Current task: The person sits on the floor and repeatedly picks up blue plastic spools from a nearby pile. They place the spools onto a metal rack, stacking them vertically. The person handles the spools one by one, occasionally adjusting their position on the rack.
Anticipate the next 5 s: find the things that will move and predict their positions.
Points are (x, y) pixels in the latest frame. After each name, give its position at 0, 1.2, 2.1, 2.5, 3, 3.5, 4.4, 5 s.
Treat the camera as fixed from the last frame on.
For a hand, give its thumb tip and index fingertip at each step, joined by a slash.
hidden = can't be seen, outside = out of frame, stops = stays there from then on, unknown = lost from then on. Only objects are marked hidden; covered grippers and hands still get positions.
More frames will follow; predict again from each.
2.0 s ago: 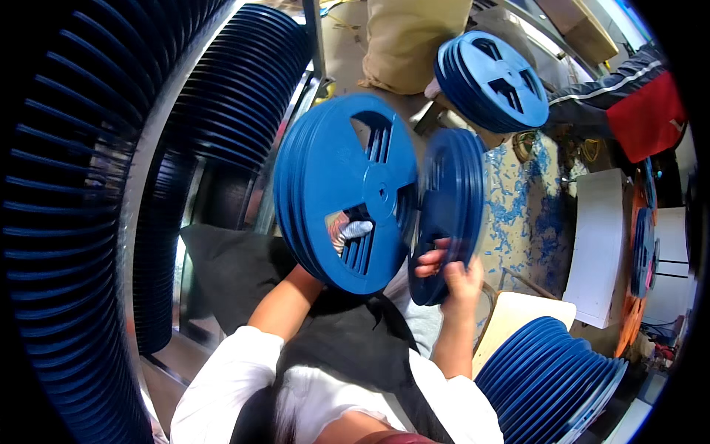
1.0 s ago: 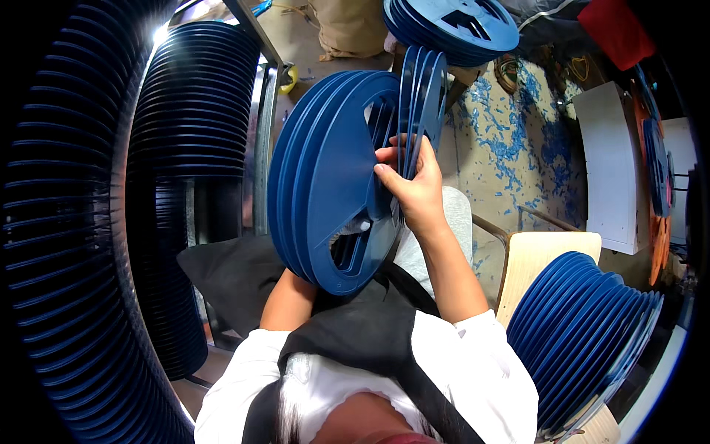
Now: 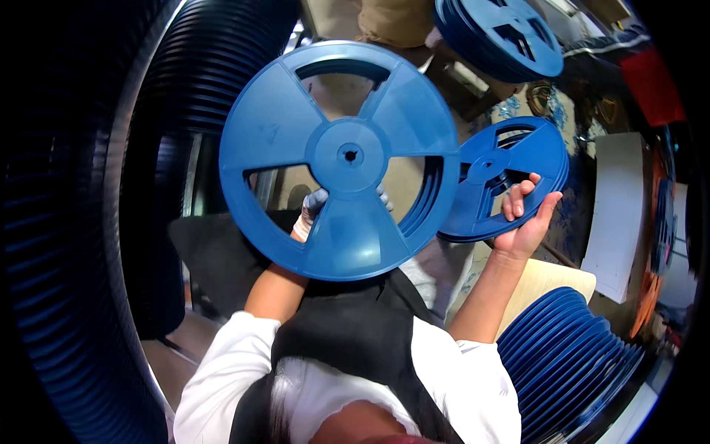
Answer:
bunch of blue plastic spools: (344, 159) (209, 189) (224, 158) (220, 148) (210, 114) (198, 116) hidden hidden
small stack of blue plastic spools: (499, 178) (481, 175) (472, 164) (475, 161) (478, 156) (485, 147) (480, 101) (471, 130)
left hand: (321, 192)/(379, 173) (224, 186)/(226, 164) (276, 141)/(271, 123) (268, 133)/(259, 127) (179, 115)/(202, 93) (167, 113)/(193, 85) (260, 139)/(227, 111) (408, 76)/(419, 43)
right hand: (561, 193)/(536, 175) (534, 177)/(515, 165) (521, 169)/(504, 156) (524, 164)/(507, 152) (529, 161)/(511, 148) (519, 155)/(501, 145) (576, 182)/(566, 155) (585, 200)/(564, 176)

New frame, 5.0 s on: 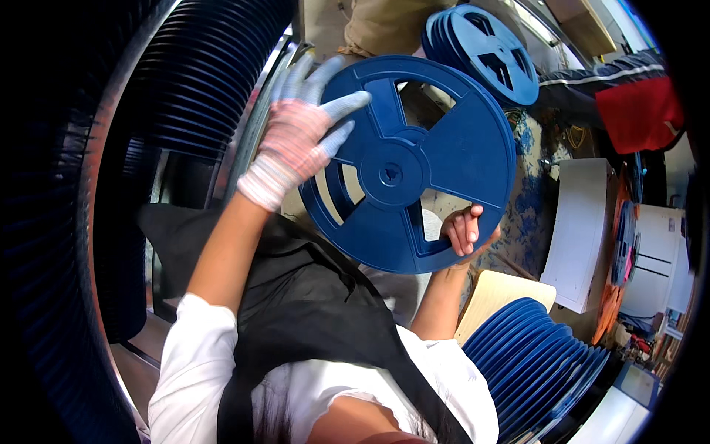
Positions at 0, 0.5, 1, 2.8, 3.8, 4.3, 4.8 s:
small stack of blue plastic spools: (399, 169) (393, 188) (393, 181) (414, 186) (404, 193) (415, 195) (420, 204)
left hand: (350, 125)/(362, 100) (355, 138)/(357, 137) (338, 107)/(344, 96) (361, 129)/(373, 116) (294, 72)/(301, 62) (376, 146)/(387, 139) (354, 154)/(357, 154)
right hand: (501, 226)/(477, 205) (499, 228)/(472, 216) (500, 228)/(469, 214) (513, 234)/(489, 218) (508, 237)/(488, 223) (507, 243)/(485, 229) (477, 229)/(455, 224)

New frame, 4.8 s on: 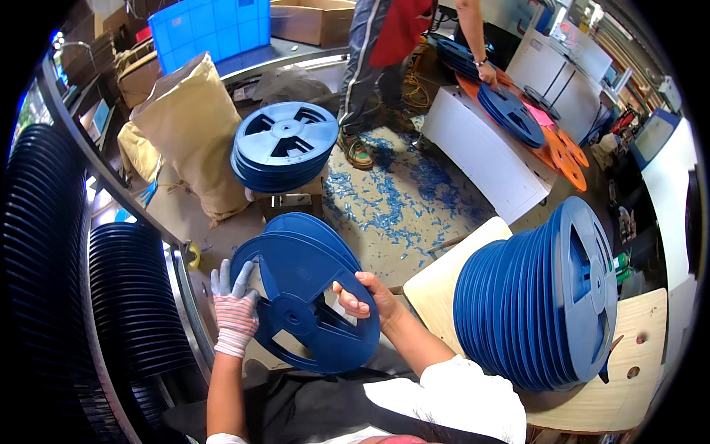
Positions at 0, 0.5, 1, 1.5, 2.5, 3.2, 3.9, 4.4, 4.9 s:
small stack of blue plastic spools: (302, 300) (303, 273) (248, 296) (326, 258) (280, 237) (334, 243) (336, 231) (309, 231) (233, 310)
blue plastic spool: hidden hidden hidden (234, 301) (258, 307) (241, 304) (202, 311) (215, 307) hidden
left hand: (252, 299)/(254, 298) (203, 299)/(216, 298) (264, 315)/(267, 298) (225, 329)/(260, 298) (282, 331)/(284, 297) (231, 321)/(266, 297) (214, 328)/(229, 304) (241, 315)/(230, 299) (249, 329)/(264, 304)
right hand: (357, 274)/(337, 288) (369, 255)/(341, 265) (276, 362)/(267, 335) (391, 242)/(358, 243) (271, 281)/(279, 262) (398, 221)/(366, 222) (426, 231)/(392, 231) (397, 235)/(355, 237) (240, 396)/(228, 354)

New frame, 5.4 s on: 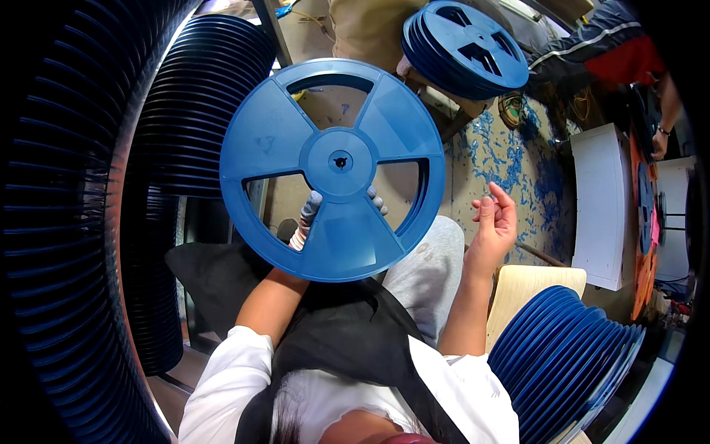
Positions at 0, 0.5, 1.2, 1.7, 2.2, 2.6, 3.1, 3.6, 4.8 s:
small stack of blue plastic spools: (336, 166) (316, 220) (210, 252) (202, 237) (200, 197) (196, 199) hidden hidden hidden
left hand: (315, 193)/(369, 177) (318, 251)/(336, 229) (226, 242)/(237, 232) (211, 225)/(208, 214) (187, 195)/(183, 176) (201, 191)/(184, 174) (196, 231)/(170, 214) (279, 225)/(261, 185) (304, 227)/(296, 191)
right hand: (486, 197)/(493, 183) (462, 180)/(469, 170) (427, 179)/(427, 173) (423, 181)/(423, 174) (425, 182)/(426, 175) (425, 184)/(425, 177) (422, 150)/(438, 134) (443, 82)/(452, 64) (452, 50)/(463, 47)

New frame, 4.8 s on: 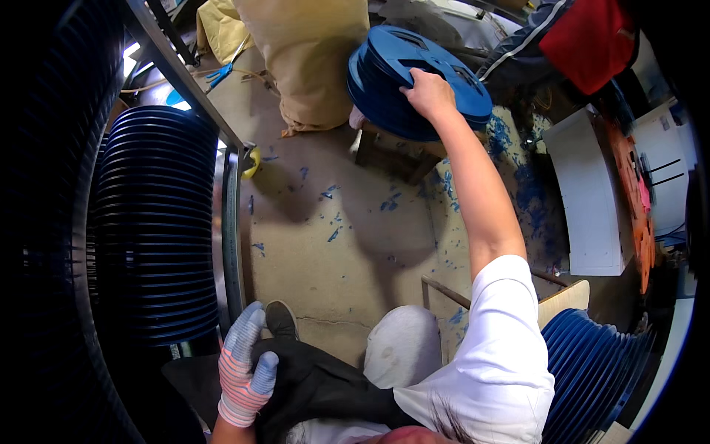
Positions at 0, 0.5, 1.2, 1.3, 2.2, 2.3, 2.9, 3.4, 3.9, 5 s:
tall stack of blue plastic spools: (419, 81) (421, 82) (430, 93) (432, 94) (439, 93) (435, 93) (410, 82) (421, 83) (483, 86) (357, 310)
left hand: (277, 354)/(260, 314) (284, 355)/(265, 316) (285, 361)/(268, 325) (285, 363)/(268, 327) (285, 365)/(271, 328) (285, 367)/(270, 329) (287, 369)/(273, 329) (276, 378)/(260, 342) (279, 370)/(265, 338) (286, 335)/(276, 314)
right hand: (404, 87)/(415, 80) (427, 139)/(418, 106) (446, 146)/(438, 123) (455, 144)/(446, 122) (444, 143)/(435, 117) (439, 143)/(430, 116) (362, 115)/(371, 89) (369, 110)/(377, 81) (514, 43)/(507, 35) (455, 275)/(439, 293)

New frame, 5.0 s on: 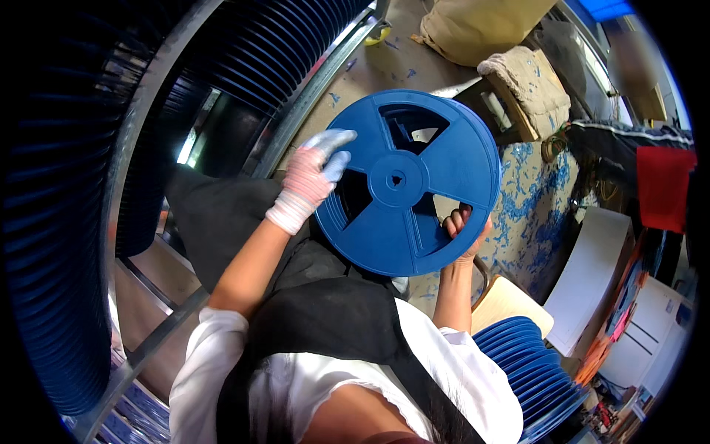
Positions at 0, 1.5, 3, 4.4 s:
tall stack of blue plastic spools: (405, 182) (407, 209) (407, 180) (426, 191)
left hand: (347, 154)/(352, 133) (381, 135)/(384, 130) (371, 197)/(376, 158) (321, 114)/(345, 112)
right hand: (491, 212)/(472, 215) (488, 252)/(470, 246) (475, 237)/(455, 224) (474, 253)/(464, 242)

